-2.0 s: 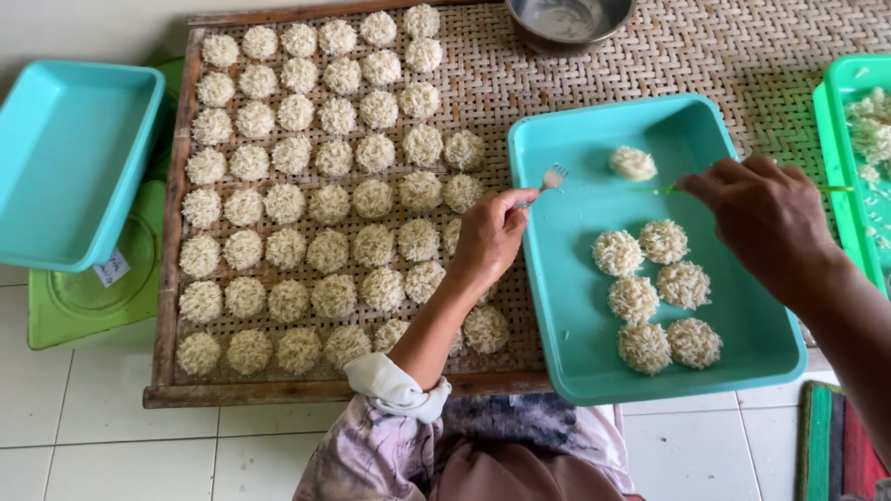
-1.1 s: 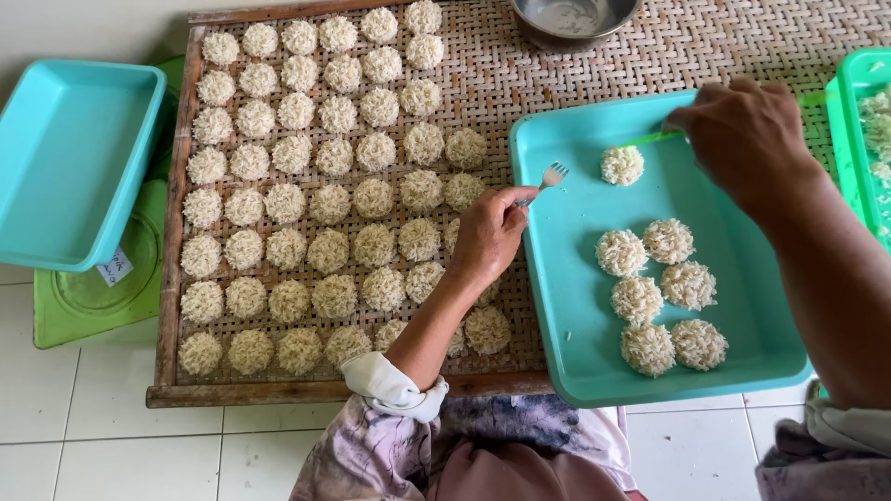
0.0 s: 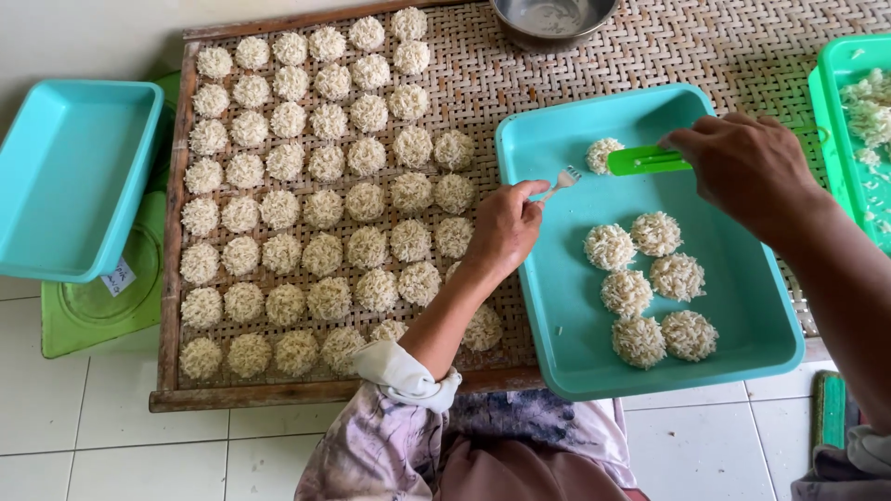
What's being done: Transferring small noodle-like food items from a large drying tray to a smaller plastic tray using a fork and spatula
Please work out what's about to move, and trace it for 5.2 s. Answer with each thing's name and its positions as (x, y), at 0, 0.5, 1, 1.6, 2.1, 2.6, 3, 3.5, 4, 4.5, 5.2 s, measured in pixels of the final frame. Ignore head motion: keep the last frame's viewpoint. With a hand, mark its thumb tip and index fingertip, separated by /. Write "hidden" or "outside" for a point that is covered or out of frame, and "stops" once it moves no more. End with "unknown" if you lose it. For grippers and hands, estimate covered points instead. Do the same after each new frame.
small metal fork: (558, 185) (558, 177) (574, 185) (555, 181) (567, 184) (556, 196) (512, 153) (402, 123) (419, 119) (436, 123) (399, 134)
green plastic spatula: (668, 159) (675, 145) (653, 162) (698, 162) (675, 140) (652, 155) (626, 127) (495, 93) (490, 101) (522, 87) (501, 92)
round white rice cake: (603, 156) (607, 157) (609, 155) (601, 157) (602, 162) (592, 171) (569, 128) (442, 104) (428, 106) (433, 109) (419, 112)
left hand: (537, 208)/(543, 186) (538, 199)/(544, 177) (555, 205)/(560, 185) (538, 205)/(545, 184) (553, 206)/(558, 187) (538, 218)/(543, 201) (494, 176)/(506, 162) (390, 144)/(403, 131) (407, 137)/(420, 123) (420, 145)/(428, 129) (386, 157)/(392, 139)
right hand: (704, 151)/(671, 136) (704, 148)/(682, 125) (686, 159)/(652, 144) (728, 150)/(717, 150) (690, 127)/(684, 119) (659, 146)/(646, 139) (636, 122)/(620, 113) (502, 83)/(487, 84) (498, 89)/(485, 91) (529, 65)/(521, 67) (513, 68)/(506, 72)

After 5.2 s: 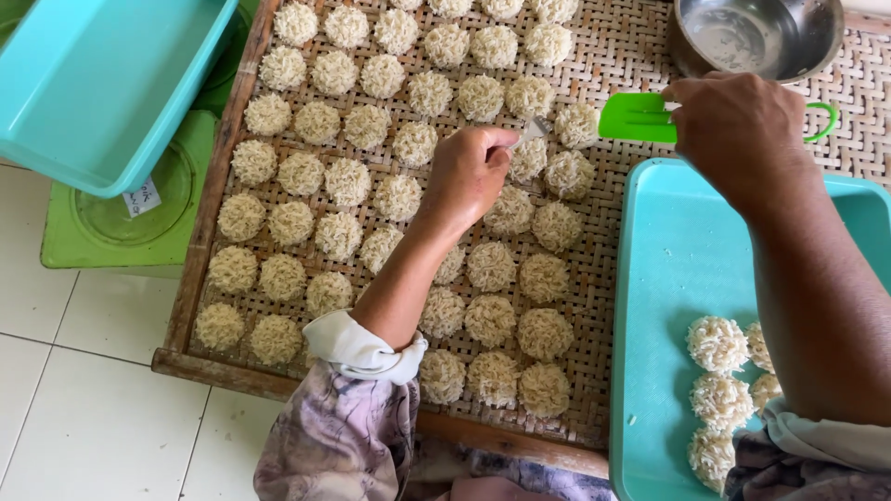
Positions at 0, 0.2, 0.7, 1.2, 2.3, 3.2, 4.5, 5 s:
small metal fork: (525, 135) (526, 139) (529, 138) (527, 137) (519, 130) (519, 135) (566, 196) (651, 314)
green plastic spatula: (657, 118) (648, 101) (613, 99) (588, 106) (638, 87) (658, 87) (822, 191) (876, 374)
left hand: (503, 157)/(514, 138) (505, 160)/(518, 141) (508, 165)/(518, 144) (506, 159)/(515, 142) (500, 150)/(510, 132) (507, 156)/(510, 138) (534, 223)/(543, 195) (610, 344)/(619, 313)
right hand: (688, 97)/(669, 96) (683, 81)/(662, 72) (653, 73)/(622, 68) (625, 85)/(608, 83) (687, 66)/(648, 52) (705, 65)/(673, 52) (880, 198)/(859, 171) outside

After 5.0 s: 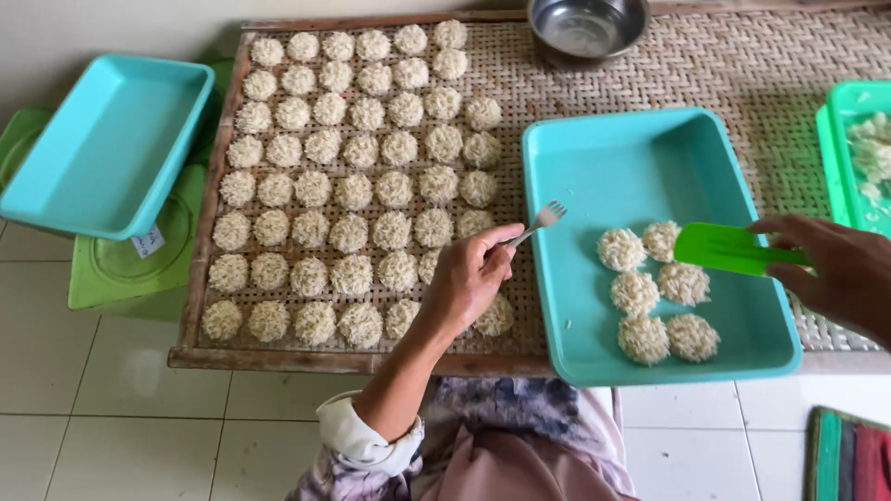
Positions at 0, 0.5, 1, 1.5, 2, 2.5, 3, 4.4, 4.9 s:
small metal fork: (537, 224) (563, 241) (567, 244) (564, 251) (561, 254) (563, 255) (560, 255) (563, 273) (572, 255)
green plastic spatula: (738, 250) (688, 265) (655, 268) (652, 265) (643, 300) (618, 319) (676, 289) (666, 239) (718, 242)
left hand: (511, 252)/(519, 232) (537, 272)/(547, 248) (541, 273)/(550, 252) (545, 278)/(551, 255) (540, 284)/(547, 260) (540, 285)/(549, 259) (539, 290)/(546, 261) (542, 293)/(551, 270) (549, 279)/(558, 258)
right hand: (779, 275)/(761, 230) (743, 279)/(704, 254) (702, 276)/(669, 262) (699, 274)/(661, 257) (683, 308)/(654, 279) (648, 337)/(626, 309) (722, 303)/(697, 281) (707, 245)/(674, 222) (762, 258)/(746, 241)

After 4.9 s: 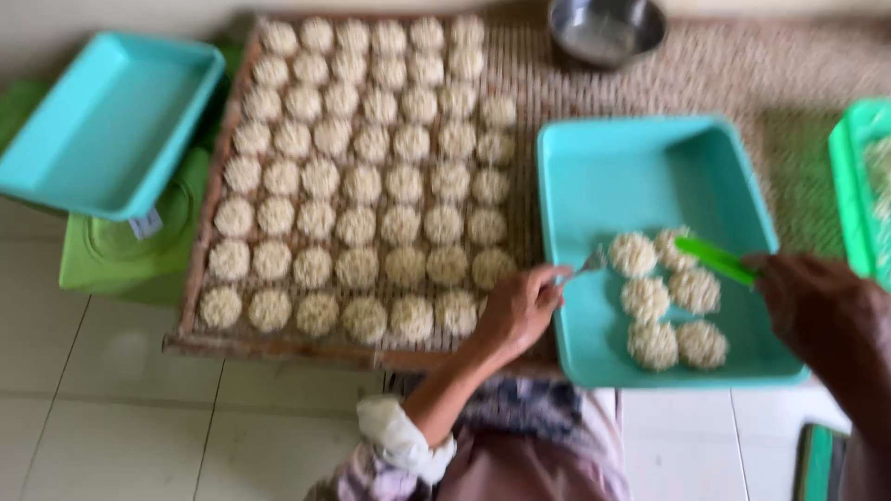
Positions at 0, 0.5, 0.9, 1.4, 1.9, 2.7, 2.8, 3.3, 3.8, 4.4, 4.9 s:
small metal fork: (583, 269) (580, 277) (582, 268) (580, 285) (578, 264) (571, 281) (574, 280) (576, 279) (577, 279) (571, 276) (564, 276)
green plastic spatula: (727, 263) (692, 283) (669, 273) (701, 289) (693, 268) (711, 279) (703, 278) (685, 245) (647, 246) (631, 239) (670, 226)
round white rice cake: (632, 253) (632, 253) (631, 250) (621, 263) stops
left hand: (561, 292)/(569, 271) (559, 301)/(569, 278) (563, 290)/(570, 270) (558, 314)/(566, 289) (556, 293)/(564, 268) (557, 312)/(557, 285) (557, 310)/(559, 285) (560, 311)/(559, 283) (560, 309)/(561, 284) (551, 306)/(555, 281) (548, 301)/(551, 279)
right hand: (770, 280)/(755, 263) (731, 285)/(712, 282) (712, 277)/(688, 265) (752, 313)/(722, 292) (743, 285)/(719, 271) (730, 301)/(737, 277) (731, 294)/(720, 267) (710, 252)/(697, 227) (692, 230)/(663, 230) (665, 221)/(636, 222) (698, 205)/(680, 208)

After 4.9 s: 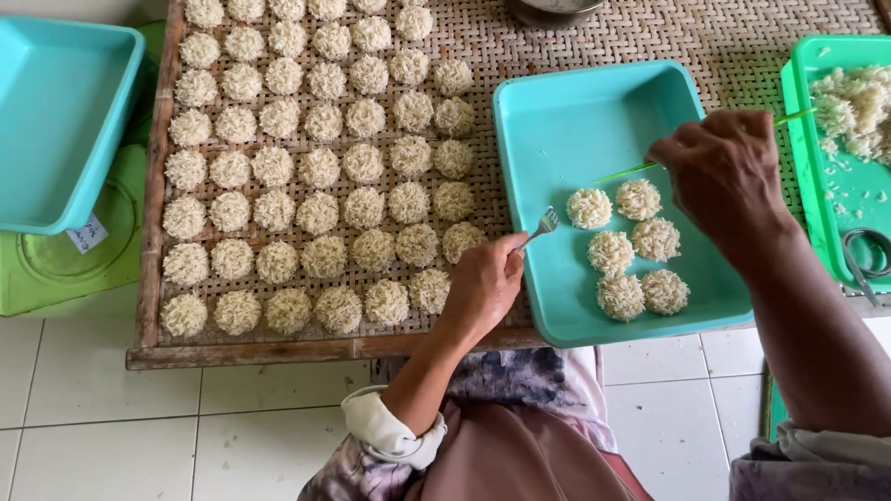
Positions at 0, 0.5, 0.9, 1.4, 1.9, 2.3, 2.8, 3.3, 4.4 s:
small metal fork: (537, 231) (544, 230) (530, 221) (527, 223) (525, 219) (527, 228) (538, 228) (528, 206) (523, 194)
green plastic spatula: (643, 168) (632, 179) (612, 180) (611, 179) (608, 214) (639, 203) (597, 138) (661, 156) (595, 160)
round white rice cake: (589, 209) (587, 208) (593, 211) (591, 213) (588, 208) (583, 184) (571, 178) stops
left hand: (522, 259)/(524, 235) (528, 257)/(528, 235) (512, 247)/(518, 222) (510, 248)/(515, 227) (506, 249)/(511, 228) (512, 251)/(515, 231) (524, 251)/(524, 229) (511, 233)/(513, 211) (506, 226)/(509, 200)
right hand: (671, 143)/(653, 148) (661, 156)/(639, 164) (650, 157)/(623, 158) (653, 160)/(621, 160) (641, 191)/(620, 186) (678, 197)/(646, 187) (631, 118)/(603, 118) (678, 163)/(670, 132) (612, 157)/(607, 134)

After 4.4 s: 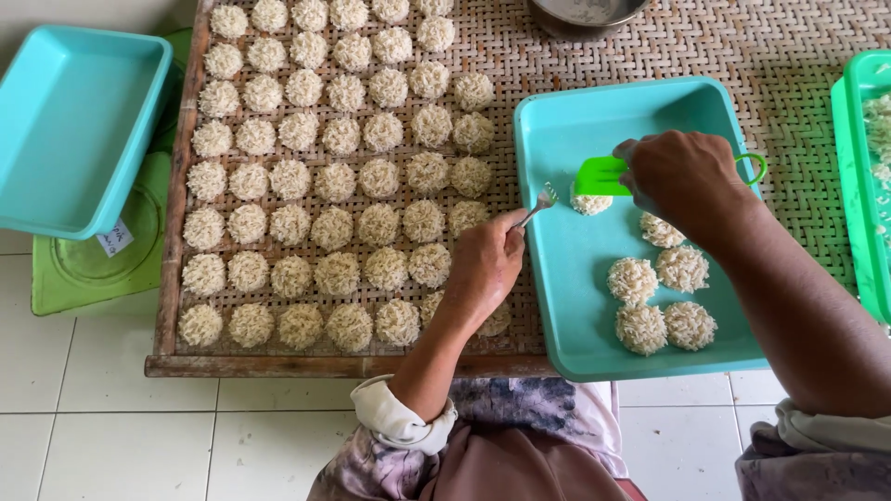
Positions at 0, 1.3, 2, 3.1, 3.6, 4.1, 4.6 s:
small metal fork: (536, 209) (544, 204) (402, 61) (457, 66) (413, 61) (414, 69) (414, 76)
green plastic spatula: (613, 175) (621, 184) (512, 50) (503, 42) (503, 49) (492, 54) (485, 22)
round white rice cake: (590, 198) (581, 182) (472, 43) (457, 52) (453, 52) (455, 48) (461, 51)
left hand: (518, 240)/(522, 214) (527, 233)/(527, 208) (387, 100)/(387, 69) (444, 96)/(447, 73) (403, 86)/(406, 62) (402, 95)/(405, 71) (404, 99)/(405, 75)
right hand: (630, 173)/(626, 149) (629, 188)/(614, 165) (514, 52)/(507, 31) (518, 29)/(517, 21) (530, 27)/(513, 31) (518, 34)/(501, 36) (514, 3)/(501, 8)

